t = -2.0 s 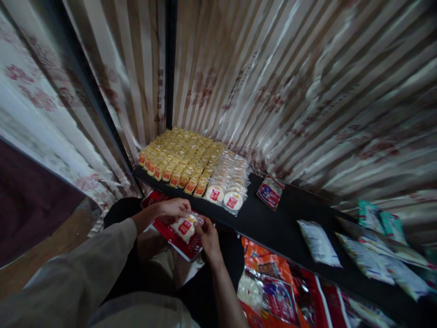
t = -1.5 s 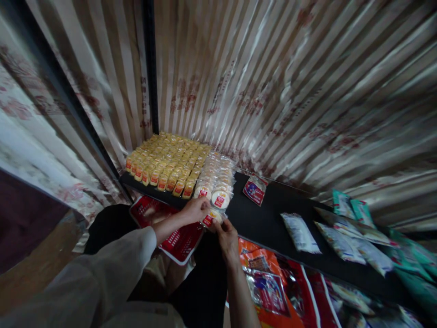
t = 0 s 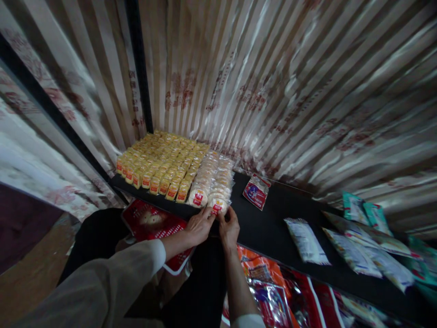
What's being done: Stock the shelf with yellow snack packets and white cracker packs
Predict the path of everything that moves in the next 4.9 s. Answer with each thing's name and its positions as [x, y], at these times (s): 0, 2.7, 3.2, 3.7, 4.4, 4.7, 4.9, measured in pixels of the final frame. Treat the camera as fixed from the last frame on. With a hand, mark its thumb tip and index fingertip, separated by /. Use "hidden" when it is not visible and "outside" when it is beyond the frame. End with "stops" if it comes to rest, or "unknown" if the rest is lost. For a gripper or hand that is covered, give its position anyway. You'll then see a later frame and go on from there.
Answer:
white round cracker pack with red label: hidden [161, 227] [159, 241] [175, 236] [198, 213] [197, 206] [198, 205]
right hand: [221, 210]/[227, 205] [164, 217]/[161, 219] [169, 234]/[170, 221] [180, 241]/[180, 228] [199, 222]/[201, 223] [198, 216]/[201, 217] [200, 215]/[204, 214]

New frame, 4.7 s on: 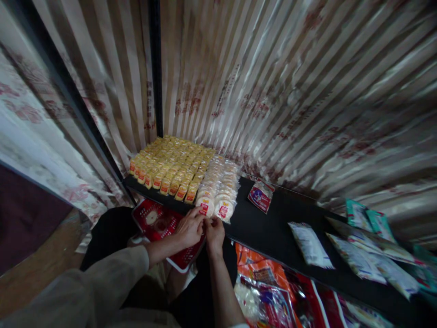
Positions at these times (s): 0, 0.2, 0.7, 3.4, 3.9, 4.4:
white round cracker pack with red label: hidden hidden hidden hidden [168, 221] [172, 230]

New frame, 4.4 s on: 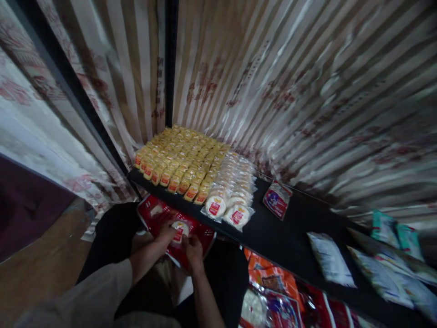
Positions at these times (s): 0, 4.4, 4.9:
white round cracker pack with red label: [179, 231] [236, 219] [236, 219]

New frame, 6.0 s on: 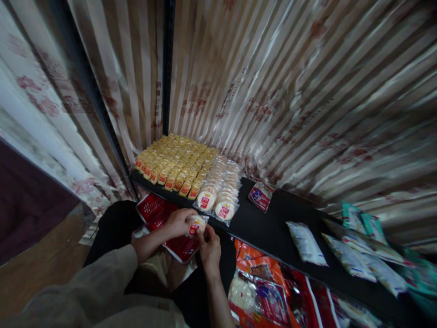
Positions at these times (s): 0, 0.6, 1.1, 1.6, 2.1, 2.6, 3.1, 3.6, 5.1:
white round cracker pack with red label: [196, 225] [204, 208] [205, 205] [205, 206] [206, 205] [205, 203] stops
left hand: [190, 220]/[198, 218] [197, 216]/[203, 208] [200, 217]/[206, 210] [199, 220]/[205, 210] [202, 222]/[207, 208] [204, 227]/[207, 211] [206, 225]/[208, 208] [200, 221]/[205, 209] [193, 215]/[201, 204]
right hand: [199, 229]/[201, 225] [208, 212]/[210, 211] [209, 213]/[212, 207] [227, 215]/[234, 208] [225, 213]/[232, 207] [218, 198]/[218, 189] [213, 188]/[212, 186] [210, 199]/[208, 194] [223, 209]/[228, 200]

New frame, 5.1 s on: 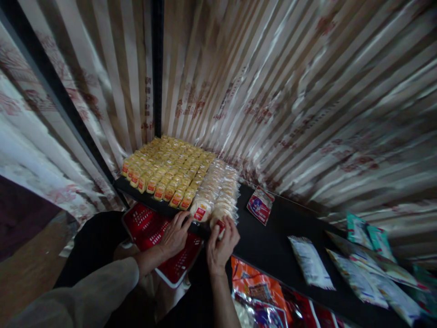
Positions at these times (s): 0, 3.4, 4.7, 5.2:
white round cracker pack with red label: [221, 220] [223, 208] stops
left hand: [184, 230]/[193, 217] [217, 235]/[227, 228] unknown
right hand: [218, 226]/[223, 215] [252, 170]/[244, 169] [221, 157]/[219, 158] [218, 160]/[217, 161]

